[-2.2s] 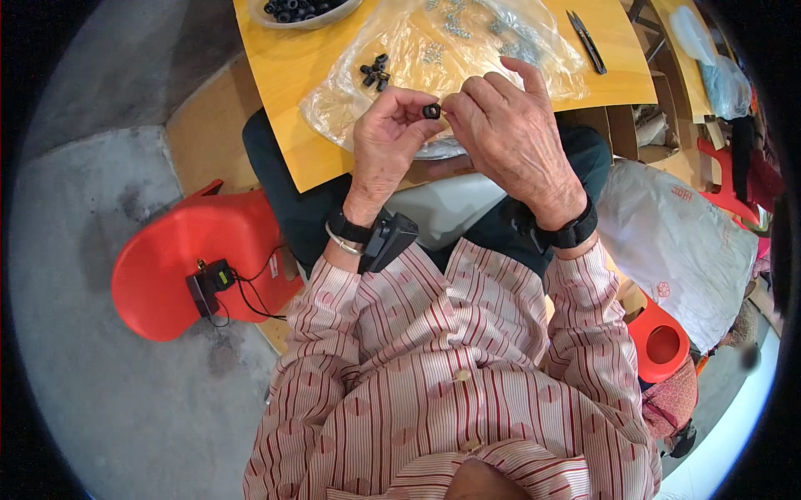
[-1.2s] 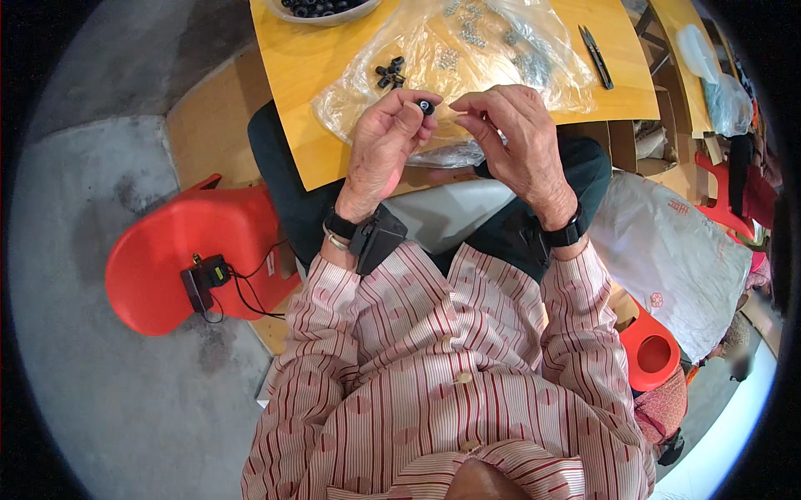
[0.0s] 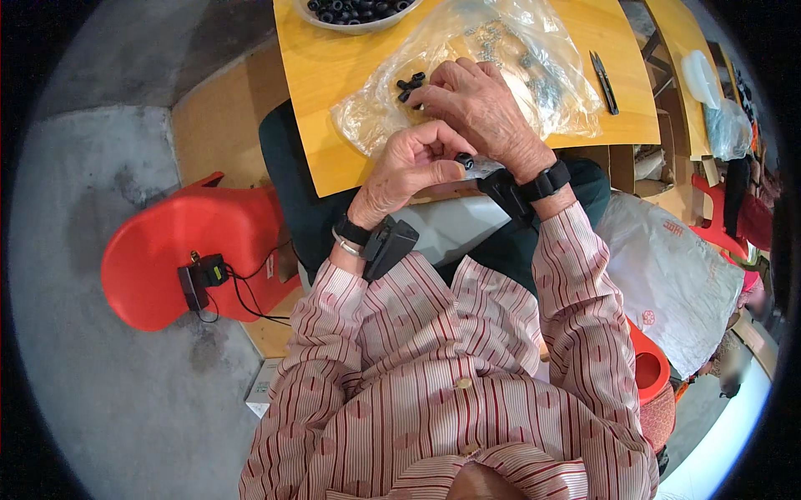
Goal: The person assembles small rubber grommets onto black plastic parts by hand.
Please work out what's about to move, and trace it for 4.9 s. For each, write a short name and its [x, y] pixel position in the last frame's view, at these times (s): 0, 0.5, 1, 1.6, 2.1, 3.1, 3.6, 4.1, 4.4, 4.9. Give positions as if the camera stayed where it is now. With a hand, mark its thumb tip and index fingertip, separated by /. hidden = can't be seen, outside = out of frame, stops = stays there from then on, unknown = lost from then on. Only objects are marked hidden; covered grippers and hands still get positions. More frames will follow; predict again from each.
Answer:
round black plastic cap: [464, 160] [449, 146] [452, 148] [455, 149] [458, 150] [506, 203] [512, 222] [513, 235] [514, 240] [516, 245]
small black cylindrical insert: [451, 110] [476, 119] [478, 150] [474, 153] [475, 153] [522, 217] [525, 235] [527, 258] [530, 264] [530, 269]
left hand: [464, 172]/[466, 154] [451, 154]/[448, 138] [449, 155]/[449, 140] [454, 154]/[454, 143] [457, 152]/[457, 148] [507, 188]/[492, 202] [515, 214]/[514, 223] [515, 228]/[524, 224] [512, 233]/[516, 226] [514, 242]/[517, 237]
right hand: [433, 121]/[420, 100] [474, 128]/[478, 112] [476, 157]/[475, 141] [466, 162]/[474, 142] [471, 158]/[471, 149] [505, 216]/[513, 213] [500, 233]/[518, 230] [500, 254]/[522, 246] [506, 257]/[527, 253] [509, 260]/[527, 260]

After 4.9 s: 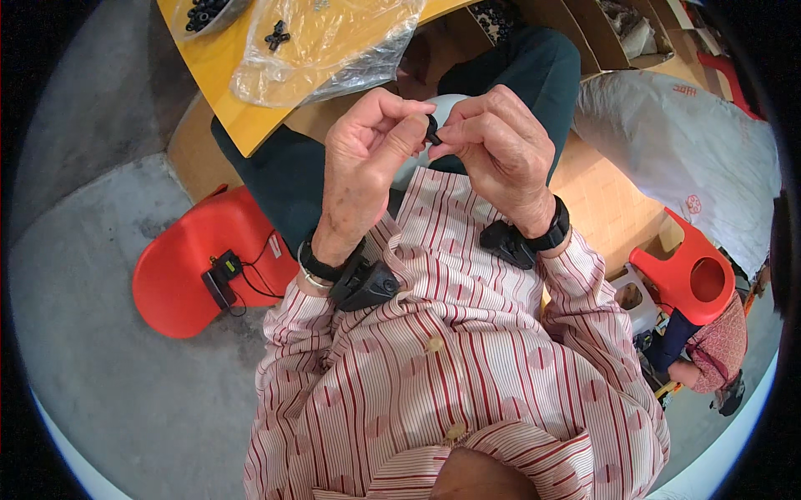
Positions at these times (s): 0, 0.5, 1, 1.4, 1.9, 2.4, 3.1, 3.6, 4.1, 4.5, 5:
round black plastic cap: [431, 125] [435, 127] [441, 132] [438, 131] [434, 130] [406, 115] [366, 95] [377, 81] [377, 86] [386, 85] [437, 4]
black thread snips: outside outside outside outside outside outside outside outside [423, 89] [433, 78] [501, 0]
left hand: [421, 120]/[428, 114] [424, 122]/[430, 118] [430, 124]/[435, 121] [425, 117]/[425, 116] [425, 133]/[430, 121] [413, 124]/[418, 113] [367, 100]/[370, 84] [386, 92]/[382, 71] [386, 96]/[380, 76] [385, 98]/[384, 77] [433, 24]/outside
right hand: [439, 148]/[452, 136] [434, 152]/[456, 128] [437, 154]/[426, 116] [429, 142]/[435, 120] [431, 148]/[435, 120] [419, 146]/[421, 117] outside outside [413, 105]/[422, 116] [403, 87]/[426, 93] [436, 6]/[457, 13]

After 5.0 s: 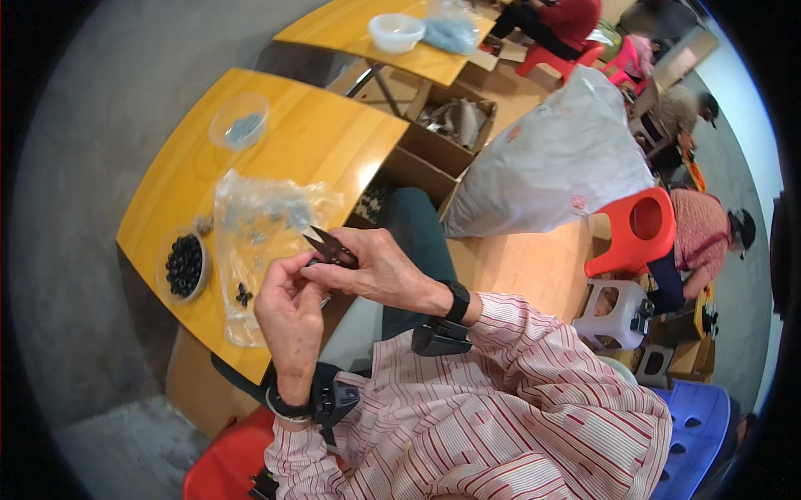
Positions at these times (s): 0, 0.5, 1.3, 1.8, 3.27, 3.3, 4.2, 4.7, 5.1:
round black plastic cap: [313, 264] [314, 287] [317, 324] [323, 317] [334, 322] [334, 322] [333, 323] [333, 327] [323, 321]
black thread snips: [334, 249] [336, 326] [317, 326] [341, 326] [343, 335] stops
left hand: [317, 276]/[312, 257] [311, 320]/[302, 289] [314, 343]/[309, 312] [319, 329]/[316, 304] [332, 337]/[328, 314] [332, 338]/[328, 314] [319, 342]/[325, 312] [324, 343]/[328, 317] [318, 335]/[321, 311]
right hand: [311, 273]/[323, 264] [315, 307]/[320, 306] [325, 309]/[336, 331] [348, 320]/[335, 318] [351, 336]/[339, 329] [351, 336]/[339, 329] [350, 333]/[337, 325] [348, 338]/[339, 329] [348, 329]/[339, 329]

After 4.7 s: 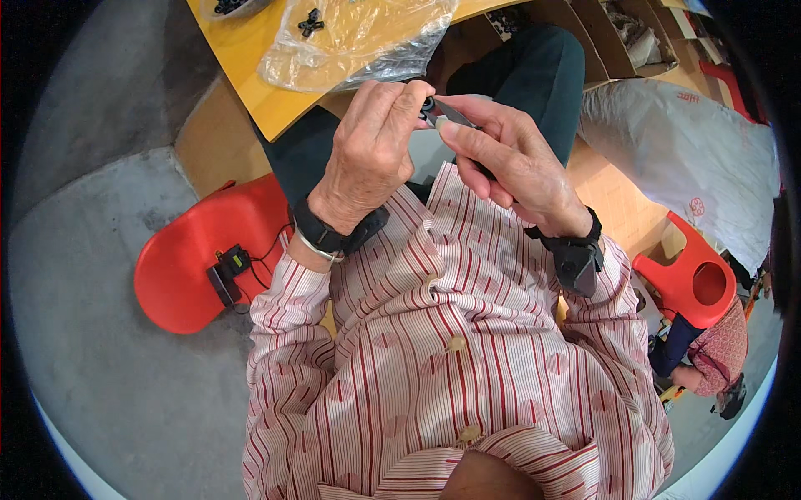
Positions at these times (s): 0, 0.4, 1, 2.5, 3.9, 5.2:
round black plastic cap: [427, 105] [417, 91] [388, 64] [388, 68] [430, 121] [440, 127]
black thread snips: [458, 124] [455, 114] outside outside hidden hidden
left hand: [398, 121]/[432, 87] [395, 108]/[425, 75] [374, 86]/[386, 45] [385, 88]/[378, 51] [418, 116]/[436, 125] [435, 125]/[443, 133]
right hand: [449, 128]/[431, 113] [456, 116]/[431, 113] outside [404, 89]/[375, 41] [440, 122]/[434, 109] [452, 130]/[449, 118]

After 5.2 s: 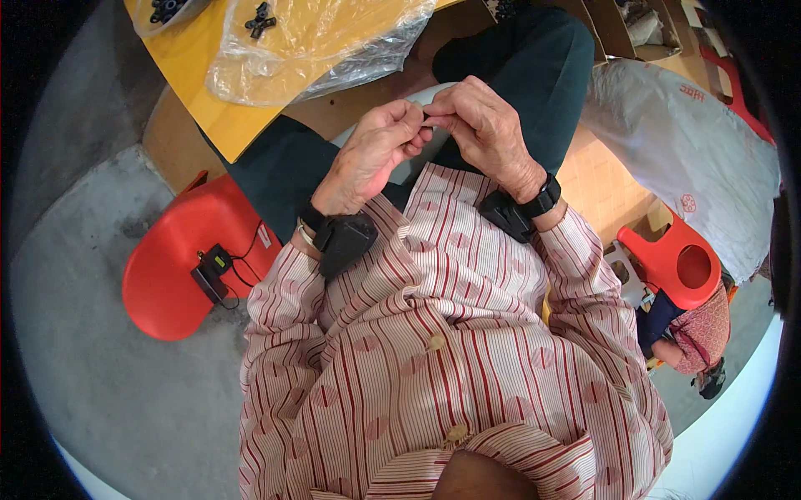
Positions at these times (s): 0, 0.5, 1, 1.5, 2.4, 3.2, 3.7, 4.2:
round black plastic cap: [425, 117] [432, 119] [442, 118] [443, 112] hidden hidden hidden [450, 116]
left hand: [419, 114]/[429, 122] [428, 117]/[434, 126] [442, 123]/[442, 109] [439, 117]/[445, 109] [447, 119]/[445, 91] [442, 126]/[443, 104] [438, 132]/[441, 108] [448, 129]/[438, 117]
right hand: [438, 120]/[435, 110] [442, 122]/[443, 109] [454, 122]/[458, 112] [454, 117]/[460, 108] [420, 49]/[431, 60] [428, 58]/[434, 70] [428, 58]/[428, 66] [459, 130]/[471, 95]

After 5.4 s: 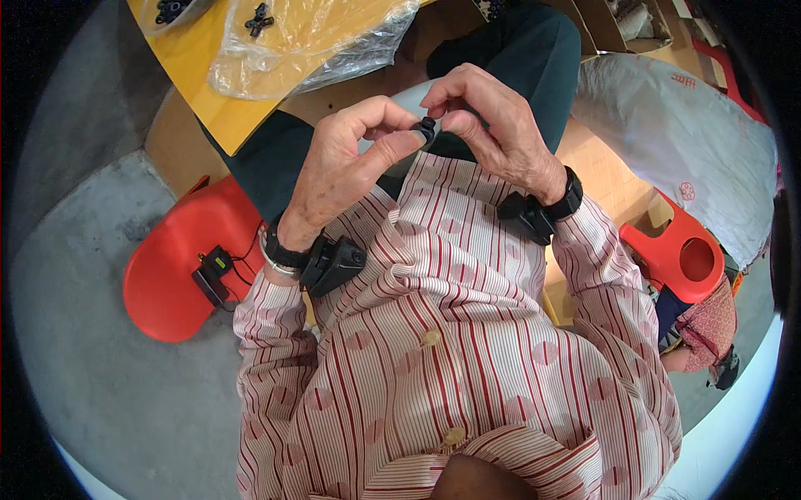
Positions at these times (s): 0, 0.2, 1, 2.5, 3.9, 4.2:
left hand: [414, 142]/[415, 135] [420, 144]/[418, 136] [416, 139]/[417, 148] [373, 145]/[379, 157] [175, 10]/[170, 12] outside
right hand: [429, 143]/[435, 111] [435, 130]/[432, 111] [436, 145]/[444, 118] [476, 114]/[503, 104] [505, 55]/[516, 58] [507, 57]/[519, 61]

